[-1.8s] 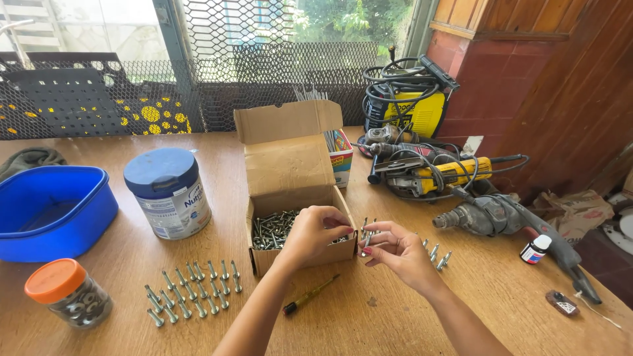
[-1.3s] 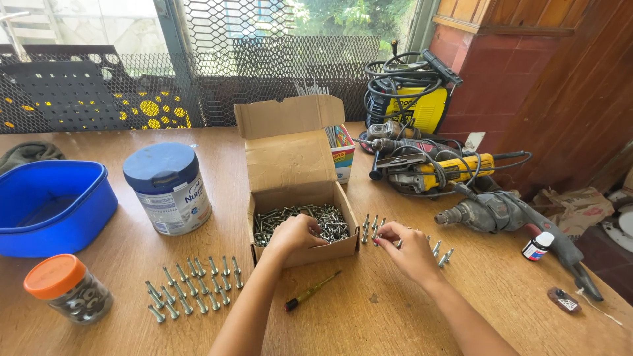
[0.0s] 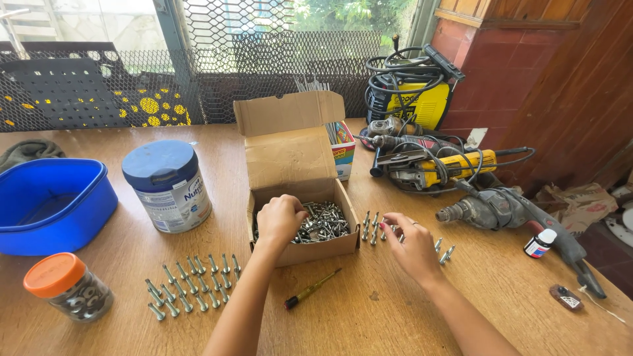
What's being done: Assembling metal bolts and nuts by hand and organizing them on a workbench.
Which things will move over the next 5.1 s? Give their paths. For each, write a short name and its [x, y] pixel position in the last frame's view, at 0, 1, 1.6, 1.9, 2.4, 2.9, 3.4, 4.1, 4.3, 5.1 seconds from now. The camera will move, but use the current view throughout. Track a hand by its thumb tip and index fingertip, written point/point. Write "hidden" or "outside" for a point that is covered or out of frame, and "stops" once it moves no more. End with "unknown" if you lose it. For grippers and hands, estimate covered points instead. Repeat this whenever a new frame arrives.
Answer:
silver hex-head screw: hidden [372, 240] [387, 238] stops
silver hex-head screw: hidden hidden hidden hidden hidden [316, 210] [368, 237] [396, 229] [395, 237] [393, 246]
left hand: [304, 215]/[304, 215] [327, 225]/[327, 223] [319, 232]/[312, 237] [313, 231]/[309, 238] [309, 233]/[305, 235] [315, 204]/[318, 201] [374, 219]/[384, 220] [318, 243]/[320, 227] [316, 248]/[318, 240] [313, 235]/[318, 238]
right hand: [383, 226]/[382, 220] [372, 242]/[368, 222] [387, 238]/[385, 233] [387, 241]/[384, 236] [387, 240]/[384, 236] [387, 231]/[388, 227] [371, 248]/[369, 232] [393, 228]/[390, 220] [398, 231]/[391, 230] [395, 242]/[389, 241]

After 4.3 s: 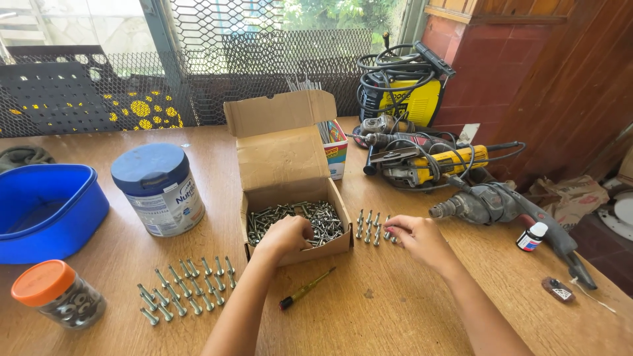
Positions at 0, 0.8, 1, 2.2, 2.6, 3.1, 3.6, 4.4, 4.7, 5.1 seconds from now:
silver hex-head screw: hidden hidden hidden hidden hidden [291, 210] [360, 223] [396, 241] [395, 247] [393, 248]
left hand: [309, 247]/[311, 240] [306, 234]/[311, 238] [306, 227]/[310, 228] [279, 215]/[285, 211] [285, 226]/[299, 222] [294, 210]/[301, 207] [354, 227]/[348, 208] [304, 231]/[305, 228] [311, 243]/[312, 238] [310, 248]/[314, 244]
right hand: [390, 229]/[383, 227] [388, 240]/[382, 238] [389, 240]/[382, 239] [385, 228]/[381, 222] [382, 229]/[380, 224] [381, 228]/[379, 224] [369, 235]/[367, 221] [396, 238]/[394, 233] [394, 247]/[393, 243] [394, 246]/[392, 242]

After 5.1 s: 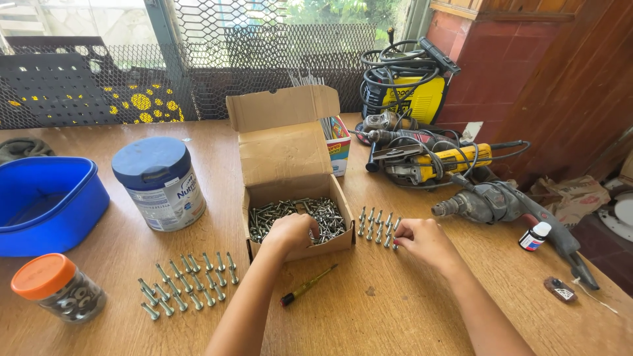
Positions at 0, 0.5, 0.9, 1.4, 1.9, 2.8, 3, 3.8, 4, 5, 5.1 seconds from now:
silver hex-head screw: hidden hidden hidden hidden [335, 202] [393, 242] [407, 246] [403, 246] stops
left hand: [312, 244]/[316, 240] [310, 243]/[315, 241] [310, 240]/[315, 235] [311, 230]/[314, 222] [334, 206]/[333, 189] [328, 214]/[329, 208] [319, 227]/[321, 221] [318, 245]/[322, 246] [316, 242]/[322, 244] [317, 244]/[323, 234] [317, 246]/[323, 233]
right hand: [397, 243]/[394, 239] [397, 242]/[394, 239] [397, 233]/[396, 229] [397, 223]/[398, 219] [389, 220]/[386, 214] [393, 237]/[392, 234] [402, 240]/[404, 240] [407, 241]/[406, 241] [406, 241]/[405, 241] [405, 224]/[405, 223] [405, 225]/[405, 224]

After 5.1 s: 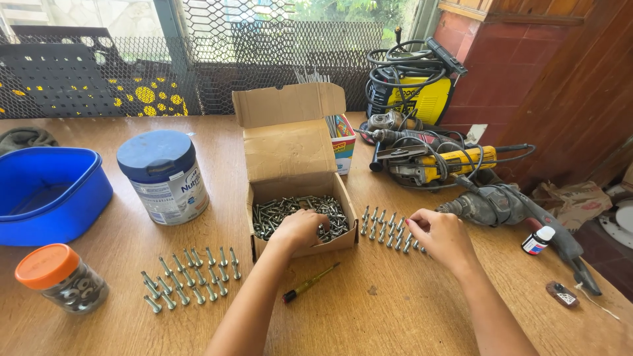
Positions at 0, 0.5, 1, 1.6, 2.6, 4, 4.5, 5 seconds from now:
silver hex-head screw: hidden hidden hidden hidden [321, 187] [233, 284] stops
left hand: [319, 243]/[326, 231] [320, 243]/[320, 235] [298, 214]/[298, 216] [306, 225]/[307, 222] [320, 186]/[321, 181] [177, 262]/[178, 256] stops
right hand: [409, 225]/[409, 223] [408, 227]/[408, 226] [407, 227]/[406, 226] [406, 229]/[406, 228] [391, 225]/[388, 221] [224, 289]/[222, 282] [234, 258]/[238, 248] [295, 219]/[292, 211]

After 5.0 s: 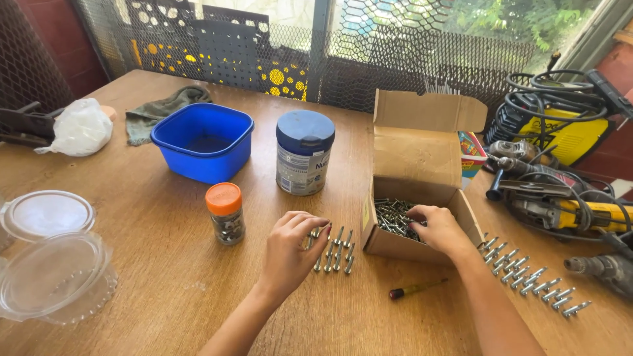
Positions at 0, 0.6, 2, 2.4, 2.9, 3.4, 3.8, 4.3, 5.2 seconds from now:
silver hex-head screw: hidden [420, 218] [539, 295] [543, 295] hidden hidden hidden hidden hidden
left hand: [328, 229]/[328, 226] [336, 236]/[335, 230] [346, 248]/[347, 242] [349, 250]/[348, 242] [339, 239]/[337, 234] [340, 239]/[337, 233] [339, 241]/[337, 234] [339, 241]/[337, 234] [317, 228]/[318, 222]
right hand: [411, 225]/[408, 216] [421, 216]/[416, 208] [538, 298]/[538, 288] [552, 296]/[559, 280] [450, 232]/[448, 222] [395, 199]/[392, 199] [391, 205]/[391, 203] [387, 211]/[393, 204] [373, 226]/[373, 221]

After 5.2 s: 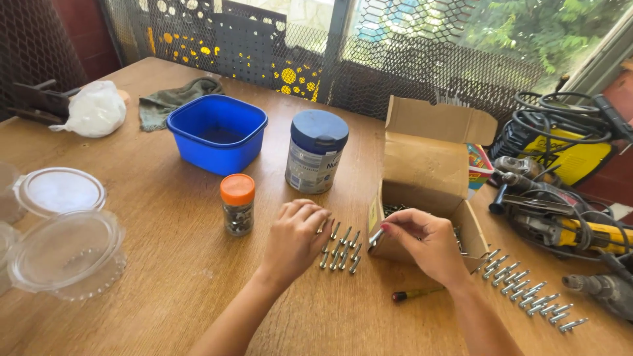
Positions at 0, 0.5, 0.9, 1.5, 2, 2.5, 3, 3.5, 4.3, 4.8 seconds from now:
silver hex-head screw: [376, 237] [286, 266] [286, 263] [286, 262] [286, 262] [286, 262] [286, 262] [286, 262] hidden hidden
silver hex-head screw: hidden hidden hidden hidden hidden hidden [392, 194] [354, 232] [565, 304] [545, 315]
left hand: [330, 222]/[331, 216] [291, 193]/[287, 190] [298, 195]/[295, 191] [302, 198]/[300, 195] [309, 199]/[306, 196] [309, 202]/[307, 199] [308, 204]/[306, 199] [309, 206]/[306, 200] [363, 239]/[360, 236] [353, 236]/[350, 231]
right hand: [385, 225]/[384, 219] [287, 258]/[286, 255] [287, 256]/[289, 254] [383, 186]/[385, 183] [395, 207]/[396, 203] [397, 209]/[397, 202] [392, 198]/[392, 192] [364, 228]/[354, 224] [584, 303]/[585, 301] [552, 316]/[549, 315]

